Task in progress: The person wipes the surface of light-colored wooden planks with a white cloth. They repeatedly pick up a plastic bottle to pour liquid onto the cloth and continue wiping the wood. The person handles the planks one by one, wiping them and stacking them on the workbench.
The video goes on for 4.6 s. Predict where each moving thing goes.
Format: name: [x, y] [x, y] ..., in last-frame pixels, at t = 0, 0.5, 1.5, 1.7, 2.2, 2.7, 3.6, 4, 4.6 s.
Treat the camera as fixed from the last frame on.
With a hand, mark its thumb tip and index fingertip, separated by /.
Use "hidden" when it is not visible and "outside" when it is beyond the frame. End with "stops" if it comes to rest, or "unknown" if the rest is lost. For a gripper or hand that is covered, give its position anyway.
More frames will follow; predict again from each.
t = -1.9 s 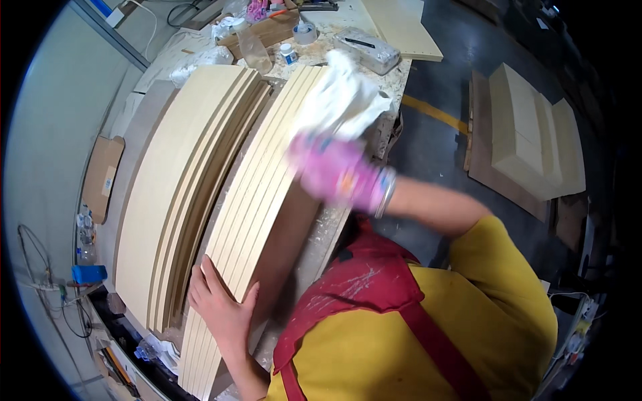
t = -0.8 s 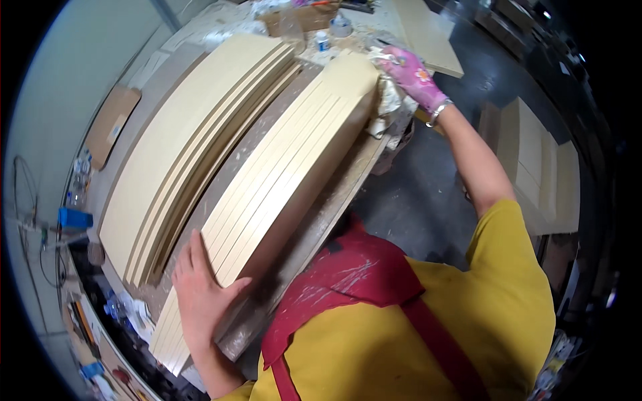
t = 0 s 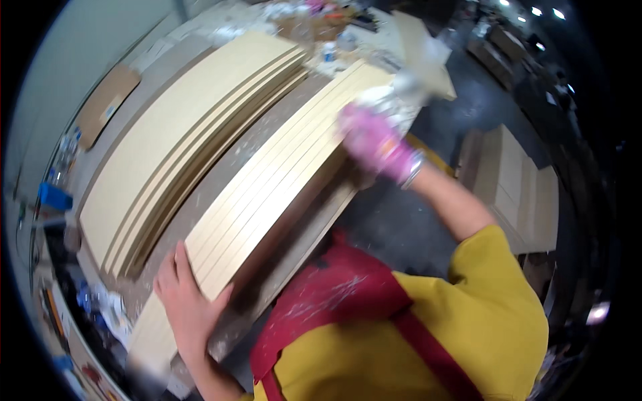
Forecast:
white cloth: [393, 100] [387, 118] [230, 221] [277, 175] [234, 232] [167, 336] [116, 293] [130, 323] [124, 331]
bunch of light wooden planks: [263, 190] [263, 190] [263, 190] [263, 190] [237, 240] [244, 231] [240, 239] [250, 242] [245, 231]
left hand: [226, 288]/[178, 243] [224, 292]/[174, 248] [216, 314]/[158, 279] [202, 337]/[141, 301] [136, 358]/[135, 334] [142, 352]/[139, 334] [135, 355]/[135, 332] stops
right hand: [344, 143]/[344, 136] [388, 81]/[384, 70] [207, 220]/[198, 206] [262, 159]/[252, 139] [235, 222]/[207, 227] [161, 338]/[158, 349] [95, 294]/[94, 282] [162, 343]/[147, 347] [164, 341]/[152, 354]

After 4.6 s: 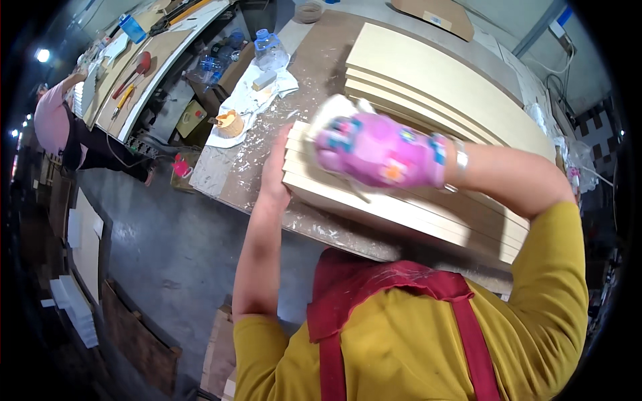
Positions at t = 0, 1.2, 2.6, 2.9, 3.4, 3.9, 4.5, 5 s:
white cloth: [336, 120] [389, 152] [373, 151] [318, 152] [328, 145] [311, 160] [466, 159] [466, 153]
bunch of light wooden planks: [411, 206] [409, 204] [413, 196] [415, 204] [416, 203] [410, 214] [415, 211] [465, 224]
left hand: [281, 130]/[297, 124] [281, 129]/[293, 125] [284, 123]/[300, 120] [274, 128]/[288, 126] [282, 133]/[295, 124] [274, 137]/[286, 131] [277, 123]/[298, 127] [465, 124]/[451, 111]
right hand: [349, 180]/[319, 165] [381, 176]/[368, 157] [330, 137]/[313, 128] [293, 143]/[281, 129] [295, 117]/[291, 109] [275, 142]/[270, 133] [483, 137]/[470, 127] [486, 130]/[472, 115]

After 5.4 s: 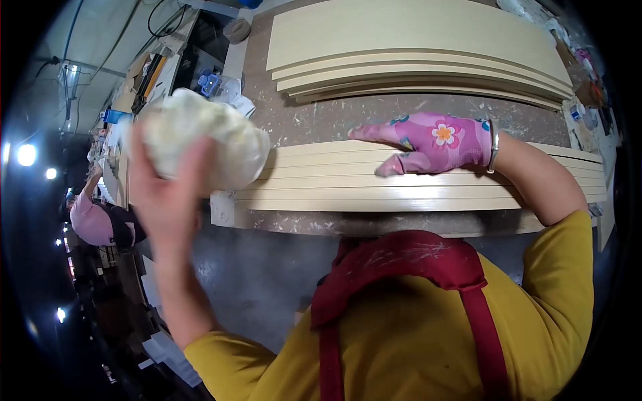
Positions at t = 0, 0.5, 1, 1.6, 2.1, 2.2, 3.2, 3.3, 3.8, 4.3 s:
white cloth: [206, 140] [296, 157] [279, 177] [252, 238] [241, 222] [249, 222] [254, 223] [248, 229] [239, 232] [276, 228]
left hand: [214, 142]/[189, 114] [323, 182]/[324, 174] [295, 170]/[292, 164] [241, 180]/[234, 178] [221, 180]/[213, 184] [231, 176]/[220, 180] [253, 179]/[237, 176] [251, 180]/[237, 177] [237, 179]/[227, 175] [299, 178]/[281, 176]
right hand: [381, 174]/[359, 132] [380, 159]/[362, 126] [380, 157]/[363, 125] [380, 159]/[366, 127] [381, 159]/[368, 128] [381, 160]/[369, 129] [381, 164]/[368, 134] stops

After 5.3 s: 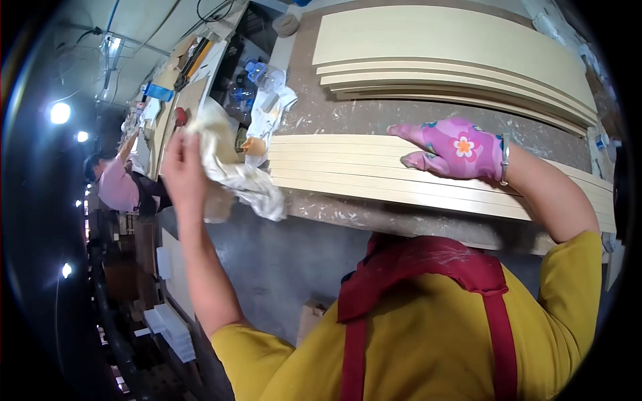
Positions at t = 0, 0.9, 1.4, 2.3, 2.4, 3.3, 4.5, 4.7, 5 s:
white cloth: [233, 165] [561, 49] [541, 75] [562, 121] [558, 124] [558, 131] [557, 135] [559, 133] [557, 120]
bunch of light wooden planks: [426, 176] [523, 201] [541, 202] [539, 213] stops
right hand: [408, 163]/[397, 134] [552, 237]/[555, 181] [561, 235]/[563, 183] unknown

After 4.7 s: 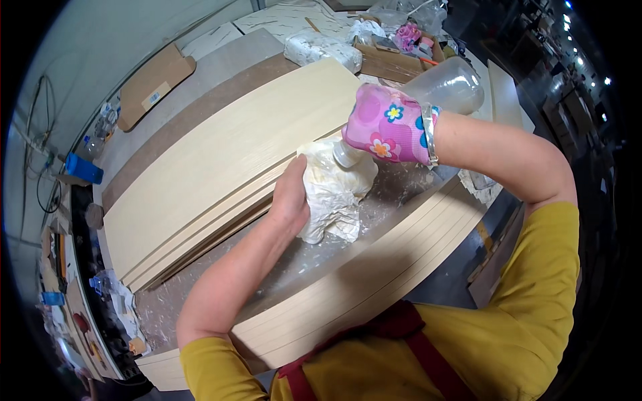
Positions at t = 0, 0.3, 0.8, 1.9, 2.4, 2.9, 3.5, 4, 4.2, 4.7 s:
white cloth: [335, 188] [326, 177] [315, 175] [103, 365] [146, 380] [178, 391] [182, 394] [173, 393] [169, 390] [165, 391]
bunch of light wooden planks: [356, 283] [356, 283] [356, 283] [257, 320] [259, 322] [253, 325] [246, 327] [244, 324] stops
clear plastic bottle with white cap: [421, 102] [423, 120] [429, 117] [398, 211] stops
left hand: [304, 155]/[323, 155] [287, 148]/[307, 147] [276, 144]/[298, 142] [91, 375]/[81, 360] [171, 363]/[169, 361] [157, 367]/[157, 368] [149, 372]/[148, 373] [140, 378]/[138, 376] [151, 370]/[148, 369] [140, 369]/[139, 371]
right hand: [381, 147]/[372, 133] [398, 134]/[397, 103] [433, 116]/[436, 105] [294, 343]/[244, 321] [290, 346]/[241, 320] [294, 345]/[244, 318] [292, 348]/[244, 318] [292, 342]/[243, 317] [292, 342]/[244, 313] [291, 341]/[244, 310]

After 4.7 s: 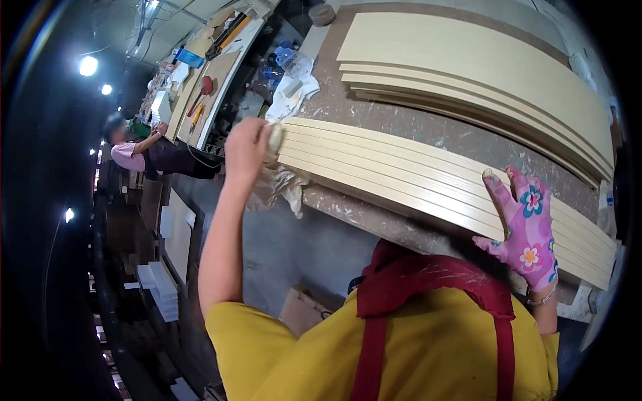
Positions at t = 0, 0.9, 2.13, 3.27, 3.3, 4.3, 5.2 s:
white cloth: [273, 175] [277, 170] [277, 167] [286, 180] [281, 180] [277, 186] [346, 158]
bunch of light wooden planks: [443, 186] [443, 189] [445, 184] [445, 183] [446, 181] [441, 190] [493, 210]
left hand: [274, 135]/[271, 136] [295, 124]/[291, 123] [288, 123]/[283, 123] [270, 128]/[265, 128] [261, 127]/[257, 128] [270, 141]/[265, 146] [414, 166]/[402, 167]
right hand: [482, 240]/[493, 177] [481, 241]/[493, 179] [481, 238]/[493, 174] [480, 238]/[491, 174] [480, 237]/[492, 172] [482, 241]/[490, 179] [539, 267]/[570, 208]

